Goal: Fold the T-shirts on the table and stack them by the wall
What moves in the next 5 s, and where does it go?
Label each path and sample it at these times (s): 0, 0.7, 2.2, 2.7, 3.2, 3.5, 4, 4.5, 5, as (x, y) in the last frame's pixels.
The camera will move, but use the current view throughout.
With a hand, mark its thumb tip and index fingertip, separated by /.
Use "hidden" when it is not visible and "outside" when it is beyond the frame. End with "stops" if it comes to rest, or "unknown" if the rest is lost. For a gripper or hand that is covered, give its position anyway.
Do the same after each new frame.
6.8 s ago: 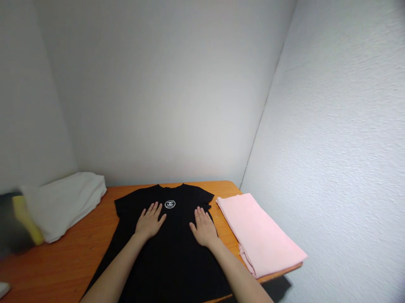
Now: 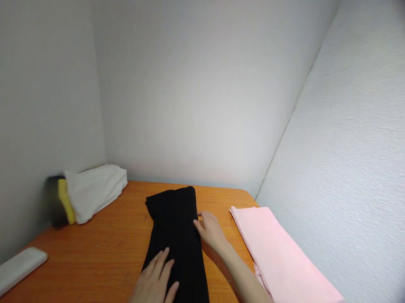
black T-shirt with white logo: (177, 240) (174, 227) (174, 227) (174, 227) (174, 219) (176, 220) (181, 226) stops
left hand: (173, 282)/(173, 262) (188, 267)/(195, 250) unknown
right hand: (196, 222)/(197, 217) (181, 201)/(187, 193) (167, 205)/(171, 196) (167, 208)/(171, 197) (163, 212)/(171, 196) (163, 211)/(171, 196) (175, 218)/(179, 207) (185, 198)/(186, 196) (186, 196)/(186, 197)

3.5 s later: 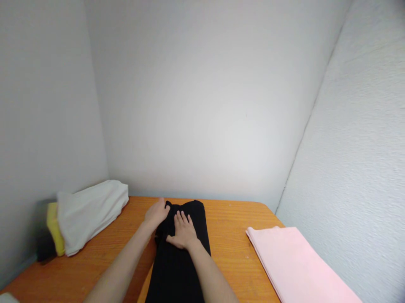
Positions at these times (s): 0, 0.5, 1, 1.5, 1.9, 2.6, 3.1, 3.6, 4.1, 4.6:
black T-shirt with white logo: (178, 255) (184, 264) (184, 267) (182, 265) (181, 261) (175, 247) (177, 257) (179, 264) stops
left hand: (167, 206)/(165, 205) (184, 219)/(184, 218) (168, 248)/(167, 241) (160, 252)/(171, 250) (162, 252)/(173, 253) (164, 251)/(170, 255) (164, 249)/(172, 247) (172, 264)/(179, 247) (170, 264)/(179, 247) (160, 256)/(176, 248)
right hand: (165, 235)/(175, 215) (179, 246)/(185, 229) (192, 217)/(193, 214) (193, 214)/(193, 215) (192, 214)/(191, 212) (180, 207)/(182, 208) (181, 211)/(184, 207) (185, 220)/(195, 208) (176, 229)/(177, 214) (175, 233)/(177, 218)

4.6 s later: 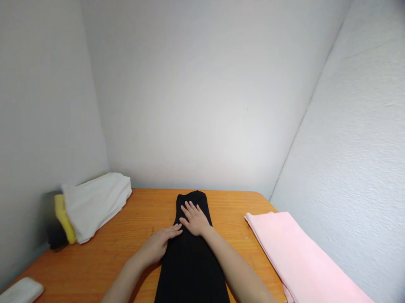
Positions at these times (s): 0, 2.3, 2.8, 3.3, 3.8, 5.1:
black T-shirt with white logo: (191, 248) outside (189, 267) (191, 263) (191, 263) (197, 280)
right hand: (181, 220)/(182, 207) outside (210, 224)/(209, 226) (209, 243)/(212, 224) (193, 280)/(202, 249) outside/(246, 287)

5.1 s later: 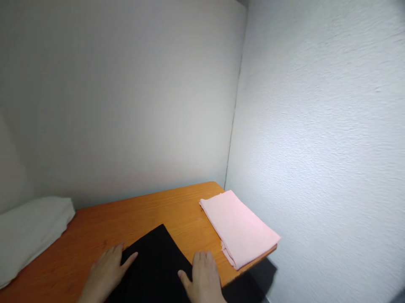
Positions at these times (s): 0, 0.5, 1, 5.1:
black T-shirt with white logo: (155, 269) (160, 267) (208, 255) (231, 238)
white T-shirt: (30, 232) hidden hidden (104, 261)
right hand: (184, 274)/(195, 255) (189, 291)/(195, 272) (241, 252)/(241, 243) (166, 259)/(153, 262)

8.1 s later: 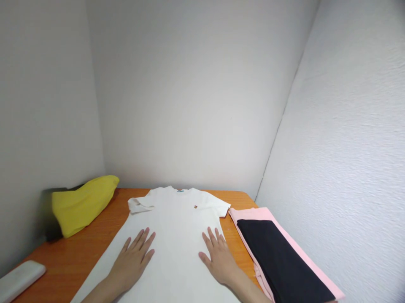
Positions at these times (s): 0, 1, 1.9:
left hand: (152, 251)/(154, 234) (135, 209)/(144, 205) (143, 218)/(143, 209)
right hand: (200, 253)/(204, 235) (188, 233)/(193, 220) (189, 233)/(193, 219)

